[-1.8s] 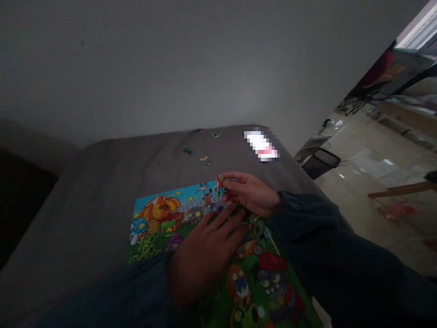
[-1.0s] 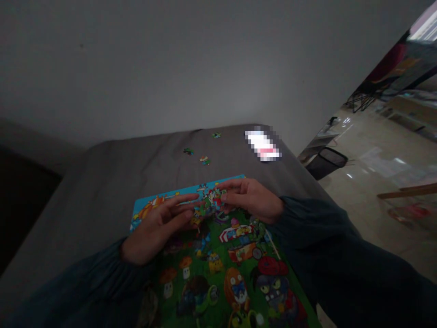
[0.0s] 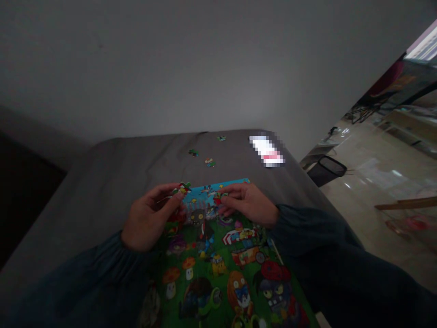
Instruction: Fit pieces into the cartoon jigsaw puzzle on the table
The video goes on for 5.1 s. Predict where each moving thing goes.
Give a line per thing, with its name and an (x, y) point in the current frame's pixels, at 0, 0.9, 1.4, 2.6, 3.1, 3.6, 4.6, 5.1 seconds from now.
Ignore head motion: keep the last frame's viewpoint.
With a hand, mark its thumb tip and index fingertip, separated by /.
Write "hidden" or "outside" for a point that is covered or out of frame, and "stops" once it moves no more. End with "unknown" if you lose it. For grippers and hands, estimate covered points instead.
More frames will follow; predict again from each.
red and green puzzle piece: (219, 199) hidden hidden hidden hidden hidden (215, 200) (221, 234)
green, yellow and white puzzle piece: (184, 189) (187, 194) (189, 194) (190, 195) (191, 196) (191, 196) (195, 198) (207, 221)
left hand: (188, 194)/(183, 190) (189, 197)/(189, 188) (189, 197)/(190, 189) (190, 199)/(191, 189) (190, 199)/(191, 189) (190, 198)/(191, 190) (196, 204)/(196, 192) (210, 221)/(207, 209)
right hand: (219, 200)/(214, 194) (214, 206)/(208, 205) (211, 210)/(209, 211) (207, 212)/(205, 208) (208, 217)/(202, 206) (208, 213)/(203, 205) (218, 199)/(214, 205) (227, 236)/(226, 241)

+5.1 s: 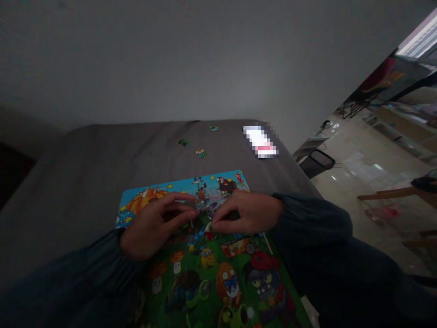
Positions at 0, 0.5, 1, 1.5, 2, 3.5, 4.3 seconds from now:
red and green puzzle piece: (210, 228) (242, 221) (239, 219) (237, 220) (236, 221) (224, 205) (211, 213)
left hand: (199, 215)/(196, 203) (196, 211)/(194, 202) (196, 210)/(194, 202) (195, 210)/(193, 202) (193, 213)/(195, 205) (190, 208)/(190, 201) (192, 212)/(197, 205)
right hand: (216, 230)/(216, 235) (244, 220)/(245, 227) (247, 220)/(244, 226) (246, 220)/(244, 227) (242, 222)/(248, 231) (223, 198)/(229, 207) (211, 214)/(207, 210)

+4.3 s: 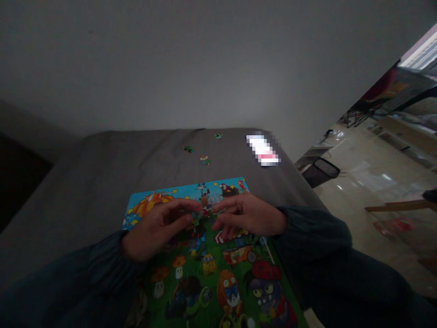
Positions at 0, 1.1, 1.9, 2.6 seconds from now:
red and green puzzle piece: (214, 219) (231, 204) (252, 244) (258, 258)
green, yellow and white puzzle piece: (197, 218) (179, 201) stops
left hand: (195, 217)/(200, 210) (182, 203)/(184, 195) stops
right hand: (214, 220)/(209, 216) (243, 208)/(229, 205) (274, 246)/(251, 243) (283, 273)/(256, 251)

